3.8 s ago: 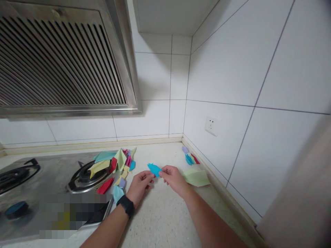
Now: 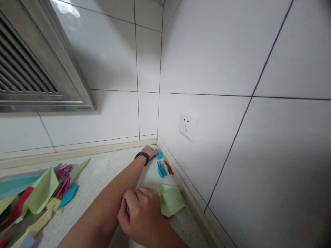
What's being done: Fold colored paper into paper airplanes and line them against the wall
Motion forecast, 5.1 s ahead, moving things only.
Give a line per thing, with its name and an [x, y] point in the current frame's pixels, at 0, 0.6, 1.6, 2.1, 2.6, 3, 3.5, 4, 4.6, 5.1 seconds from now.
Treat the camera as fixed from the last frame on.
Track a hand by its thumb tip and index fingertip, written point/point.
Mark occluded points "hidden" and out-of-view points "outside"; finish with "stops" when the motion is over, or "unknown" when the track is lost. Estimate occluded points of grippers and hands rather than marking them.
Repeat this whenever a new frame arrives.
right hand: [126, 203]/[127, 206] [127, 204]/[127, 207] [128, 203]/[128, 204] [128, 202]/[128, 204] [128, 202]/[128, 203] [129, 201]/[128, 202] [125, 206]/[120, 210] [108, 235]/[99, 237] [114, 230]/[110, 230] [115, 228]/[111, 229]

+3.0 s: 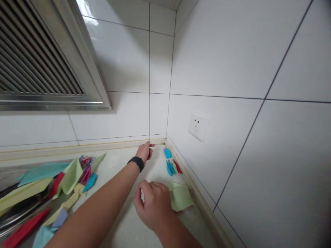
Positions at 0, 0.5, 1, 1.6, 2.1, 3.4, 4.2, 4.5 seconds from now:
small yellow folded paper: [63, 208] [63, 208] [63, 208] [65, 204] [67, 201] [123, 193] stops
left hand: [150, 141]/[155, 146] [105, 229]/[111, 235] [93, 235]/[93, 237] [48, 199]/[51, 200] [57, 210]/[54, 211] [103, 214]/[104, 213] [102, 211]/[106, 196] [105, 207]/[112, 200]
right hand: [142, 192]/[141, 193] [139, 196]/[134, 199] [124, 219]/[117, 220] [129, 216]/[125, 216] [130, 215]/[126, 215] [126, 209]/[120, 194] [120, 203]/[121, 203] [116, 202]/[120, 202]

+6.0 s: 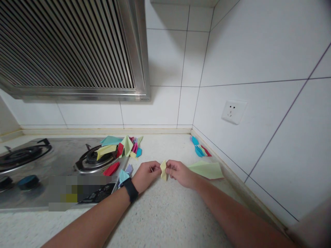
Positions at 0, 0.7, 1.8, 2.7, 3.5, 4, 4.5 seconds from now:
small yellow folded paper: [163, 170] [165, 167] [164, 170] [160, 163] [174, 144] [193, 148] [194, 150]
left hand: [162, 170]/[162, 173] [164, 172]/[162, 177] [163, 174]/[160, 181] [155, 156]/[156, 161] [151, 154]/[156, 157] [159, 161]/[162, 170] [159, 162]/[162, 172]
right hand: [165, 171]/[165, 172] [166, 165]/[167, 168] [165, 168]/[167, 171] [167, 168]/[168, 167] [177, 162]/[176, 153] [190, 158]/[197, 158] [190, 157]/[197, 160]

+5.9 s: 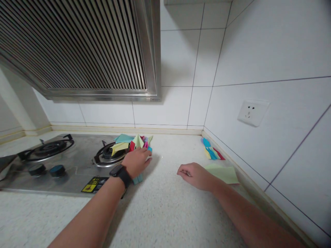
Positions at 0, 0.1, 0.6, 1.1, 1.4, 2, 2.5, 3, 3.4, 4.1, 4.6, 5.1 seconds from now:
red folded paper: hidden hidden [125, 165] [142, 151] [174, 162] [179, 164] [177, 167] [176, 167] [174, 167] [176, 164] [176, 163] [174, 161]
left hand: [153, 159]/[152, 158] [144, 154]/[144, 154] [128, 165]/[124, 163] [143, 154]/[143, 150] [173, 165]/[171, 157] [177, 171]/[178, 169] [177, 171]/[177, 173] [176, 168]/[177, 171] [177, 171]/[178, 173] [178, 167]/[180, 169] [179, 171]/[181, 175] [178, 169]/[179, 176]
right hand: [181, 174]/[179, 176] [181, 174]/[180, 177] [182, 175]/[180, 177] [181, 175]/[179, 177] [176, 172]/[174, 168] [176, 168]/[177, 167] [177, 168]/[177, 165] [178, 166]/[174, 160] [177, 169]/[172, 160] [178, 167]/[172, 159] [179, 172]/[171, 160] [178, 175]/[169, 161]

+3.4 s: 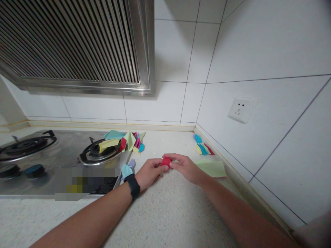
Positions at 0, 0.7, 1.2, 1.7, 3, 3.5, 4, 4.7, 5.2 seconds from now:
red folded paper: [166, 163] [168, 160] [168, 160] [166, 157] [168, 158] [170, 157] [167, 163] [167, 166] [171, 167]
left hand: [169, 167]/[171, 169] [170, 163]/[173, 164] [171, 166]/[174, 171] [170, 164]/[171, 171] [166, 160]/[167, 167] [166, 157]/[168, 163] [166, 159]/[167, 162] [166, 160]/[166, 167] [169, 164]/[166, 171]
right hand: [170, 164]/[164, 155] [170, 163]/[165, 155] [171, 167]/[163, 156] [170, 170]/[161, 157] [171, 160]/[171, 157] [170, 160]/[170, 161] [168, 166]/[167, 167] [167, 171]/[168, 174] [170, 170]/[171, 172]

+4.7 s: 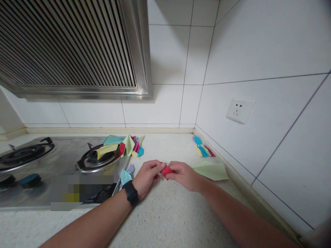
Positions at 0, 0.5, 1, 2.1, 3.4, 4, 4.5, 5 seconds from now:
red folded paper: [167, 171] [171, 172] [173, 160] [192, 136] stops
left hand: [165, 164]/[165, 171] [168, 169]/[165, 176] [168, 164]/[169, 166] [190, 138]/[188, 140] [192, 141]/[189, 140] [187, 138]/[187, 141] [146, 153]/[145, 152] [131, 174]/[129, 171]
right hand: [167, 175]/[168, 179] [169, 175]/[171, 177] [168, 169]/[170, 171] [187, 155]/[184, 153] [185, 157]/[181, 153] stops

